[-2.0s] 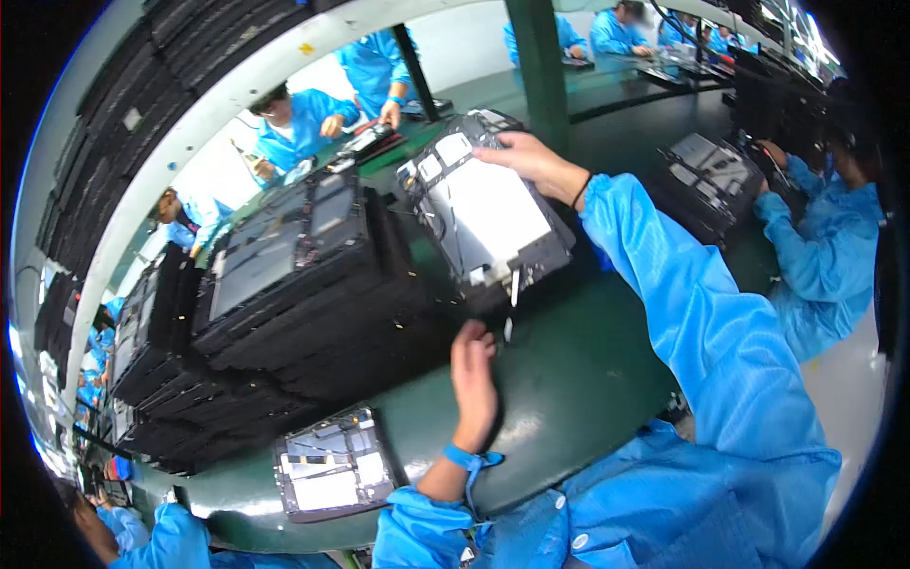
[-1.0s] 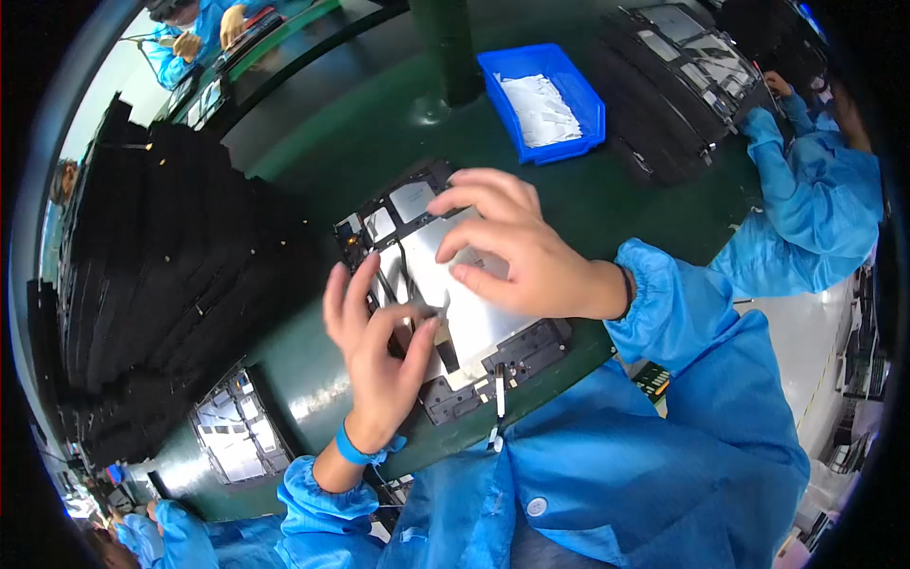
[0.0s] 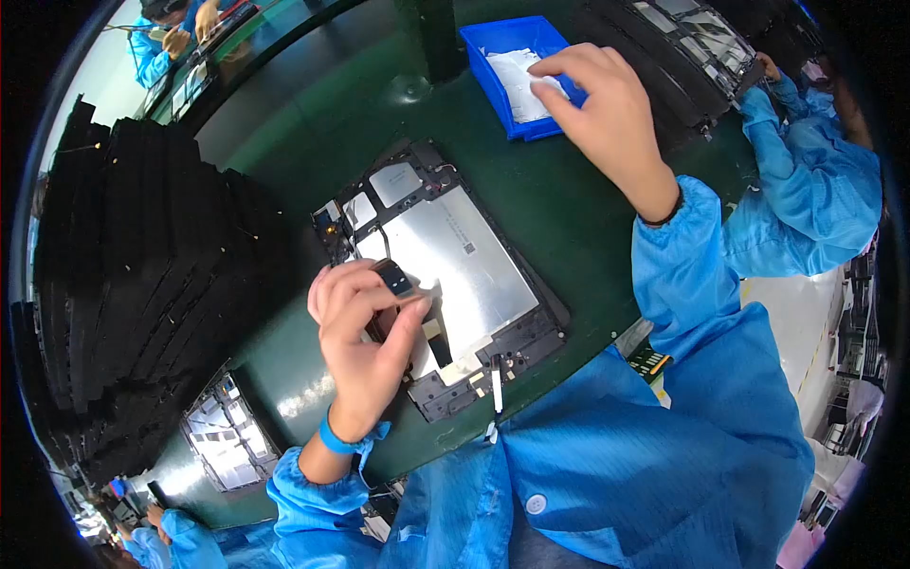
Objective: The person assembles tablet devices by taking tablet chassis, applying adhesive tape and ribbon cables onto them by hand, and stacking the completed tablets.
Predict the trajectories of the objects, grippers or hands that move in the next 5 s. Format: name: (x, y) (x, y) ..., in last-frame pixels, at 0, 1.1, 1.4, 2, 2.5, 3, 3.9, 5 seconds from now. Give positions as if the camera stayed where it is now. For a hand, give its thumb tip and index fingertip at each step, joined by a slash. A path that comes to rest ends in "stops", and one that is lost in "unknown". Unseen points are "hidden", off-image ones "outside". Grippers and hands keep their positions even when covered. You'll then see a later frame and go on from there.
left hand: (422, 311)/(402, 306) (451, 375)/(471, 354) (482, 405)/(493, 395) (486, 398)/(489, 384) (502, 417)/(497, 407) (436, 303)/(427, 298) (452, 286)/(439, 287) (408, 278)/(376, 241)
right hand: (542, 87)/(543, 72) (507, 384)/(487, 377) (507, 348)/(493, 350) (513, 357)/(505, 354) (568, 172)/(567, 177) (575, 129)/(561, 105) (514, 352)/(498, 343) (471, 344)/(454, 278)

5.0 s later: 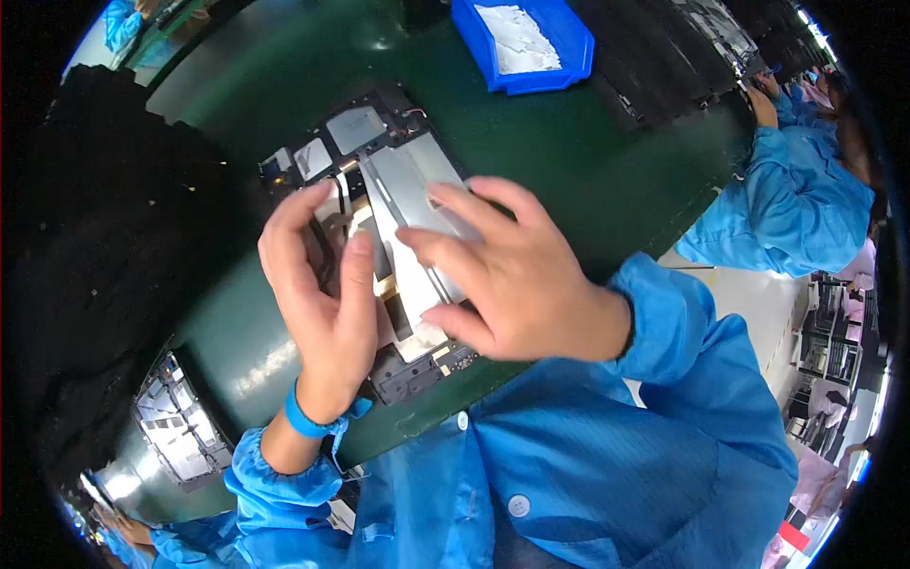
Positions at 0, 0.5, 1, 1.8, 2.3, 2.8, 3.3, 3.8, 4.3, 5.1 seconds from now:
black tablet chassis with silver panel: (391, 242) (359, 273) (186, 455) (162, 430) (169, 439) stops
left hand: (361, 238)/(326, 193) (268, 293)/(269, 256) (148, 456)/(142, 417) (229, 437)/(207, 395) (225, 466)/(176, 447) outside unknown
right hand: (434, 318)/(416, 238) (464, 368)/(473, 210) (450, 468)/(407, 463) (439, 461)/(411, 468) (444, 460)/(416, 465) (447, 467)/(421, 467) (375, 301)/(363, 301) (390, 303)/(368, 304) stops

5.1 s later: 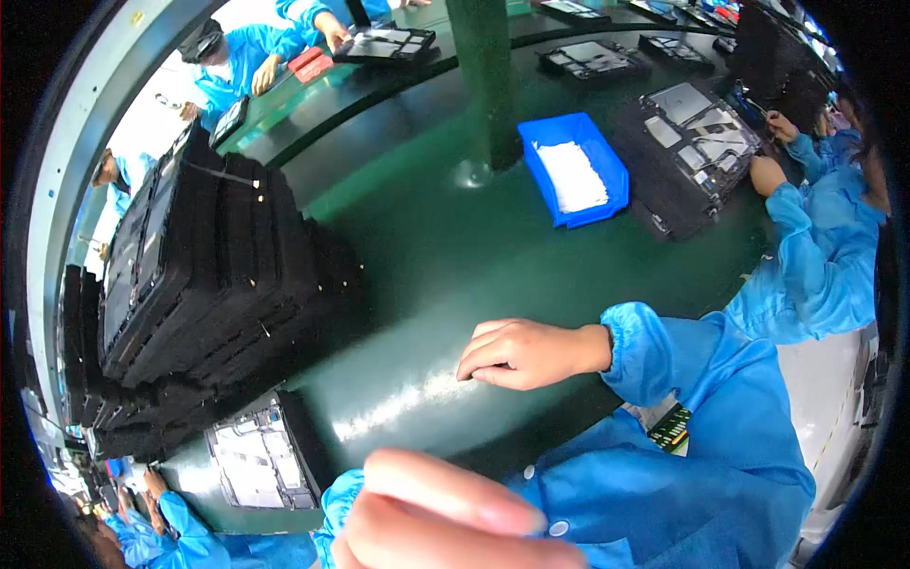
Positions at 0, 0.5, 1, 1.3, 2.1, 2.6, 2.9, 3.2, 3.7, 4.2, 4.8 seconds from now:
left hand: outside (450, 379)/(461, 383) stops

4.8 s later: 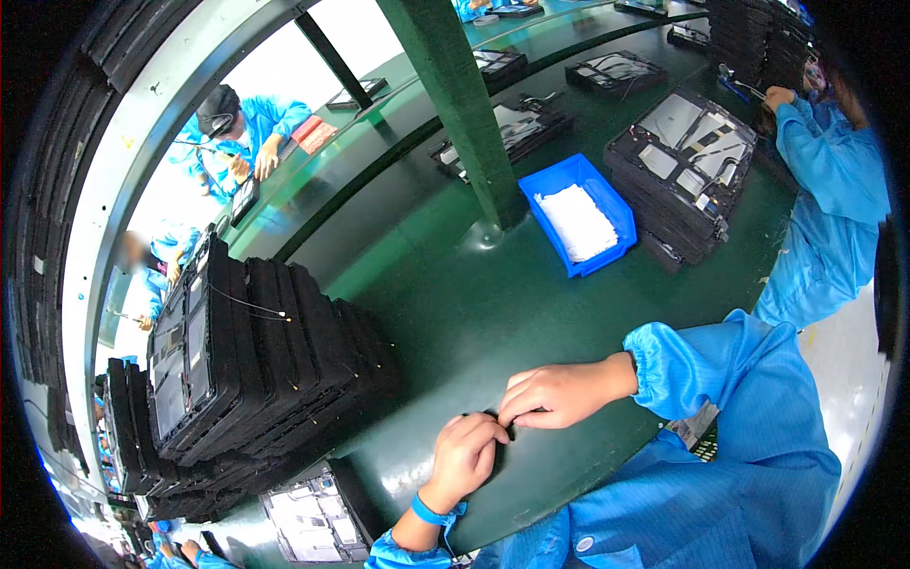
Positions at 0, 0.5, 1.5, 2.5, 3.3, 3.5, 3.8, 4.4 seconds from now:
black tablet chassis with silver panel: (509, 135) (509, 135) (467, 148) (554, 343) (550, 419) (547, 421) (548, 419) (540, 406)
left hand: (489, 439)/(502, 439) (475, 370)/(486, 364) (424, 183)/(425, 187) (424, 341)/(438, 330) (595, 511)/(593, 494) (590, 501)/(575, 478) (544, 465)/(512, 441) (554, 494)/(562, 497)

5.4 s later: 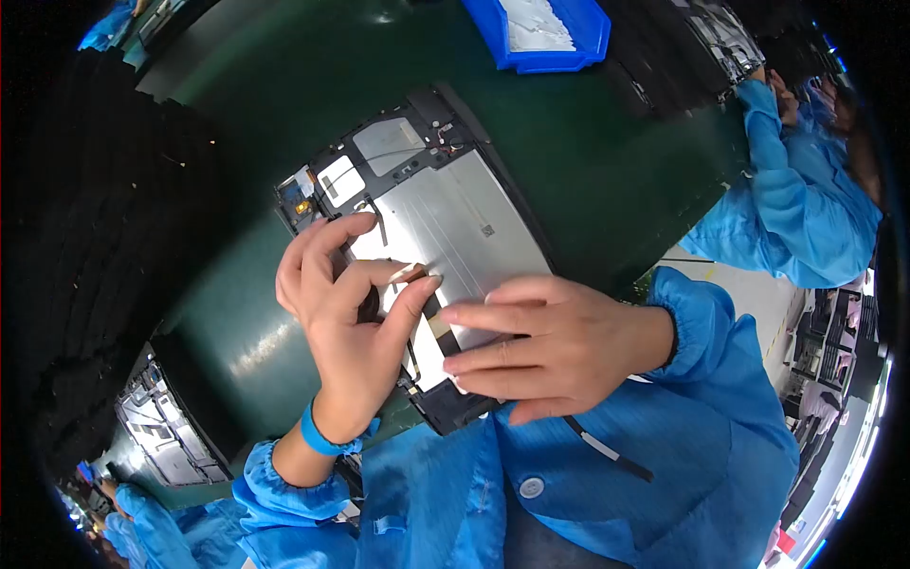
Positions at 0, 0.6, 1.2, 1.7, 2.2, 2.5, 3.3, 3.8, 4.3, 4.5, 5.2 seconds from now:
black tablet chassis with silver panel: (424, 249) (424, 249) (424, 249) (424, 249) (424, 249) (424, 249) (424, 249) (414, 265) (176, 416) (160, 423) (151, 431)
left hand: (423, 286)/(401, 274) (481, 394)/(498, 401) (514, 404)/(536, 388) (482, 290)/(468, 292) (472, 285)/(452, 291) (470, 283)/(451, 290) (441, 272)/(419, 239) (331, 337)/(310, 288) (92, 452)/(95, 430) (94, 406)/(102, 416) (203, 462)/(177, 418)
right hand: (511, 416)/(469, 383) (536, 376)/(532, 377) (542, 342)/(533, 340) (565, 157)/(560, 131) (531, 358)/(526, 349) (525, 358)/(527, 349) (511, 387)/(506, 336) (517, 286)/(522, 176) (449, 457)/(399, 429) (442, 450)/(398, 434) (427, 446)/(398, 453)

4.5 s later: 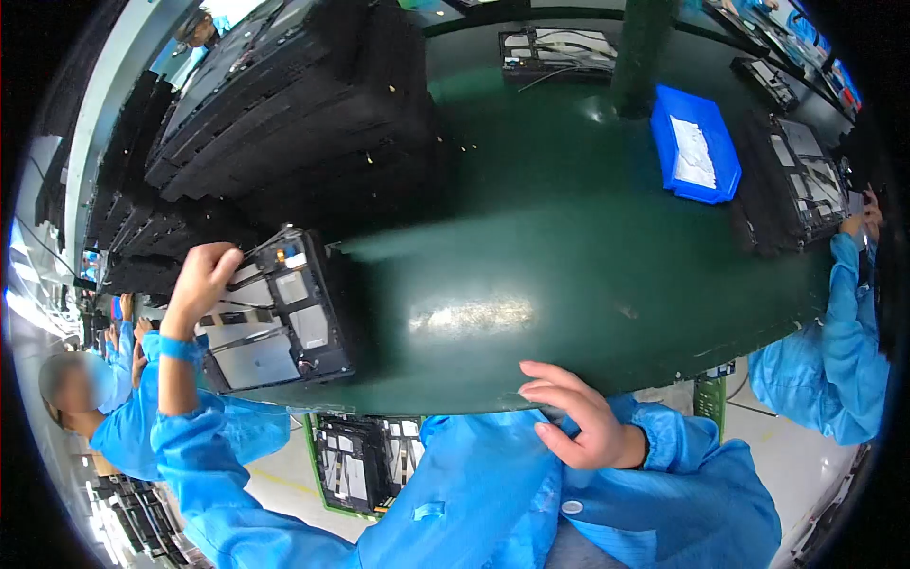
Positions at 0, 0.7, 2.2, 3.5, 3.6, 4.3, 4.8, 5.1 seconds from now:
black tablet chassis with silver panel: (559, 51) (559, 51) hidden (567, 286) (569, 284) (572, 276) stops
small white tape backing strip: hidden hidden hidden hidden hidden (566, 401) (717, 196) (702, 218)
left hand: (237, 254)/(232, 267) (331, 349)/(340, 304) (547, 354)/(566, 321) (535, 346)/(509, 282) (540, 325)/(531, 279) (544, 383)/(553, 390) (562, 296)/(549, 290) (560, 295)/(548, 290)
right hand: (540, 426)/(525, 392) (526, 423)/(507, 415) (548, 25)/(559, 20) (629, 314)/(652, 258) (630, 327)/(646, 269) (570, 340)/(576, 334) (710, 192)/(714, 171) (576, 401)/(568, 372)

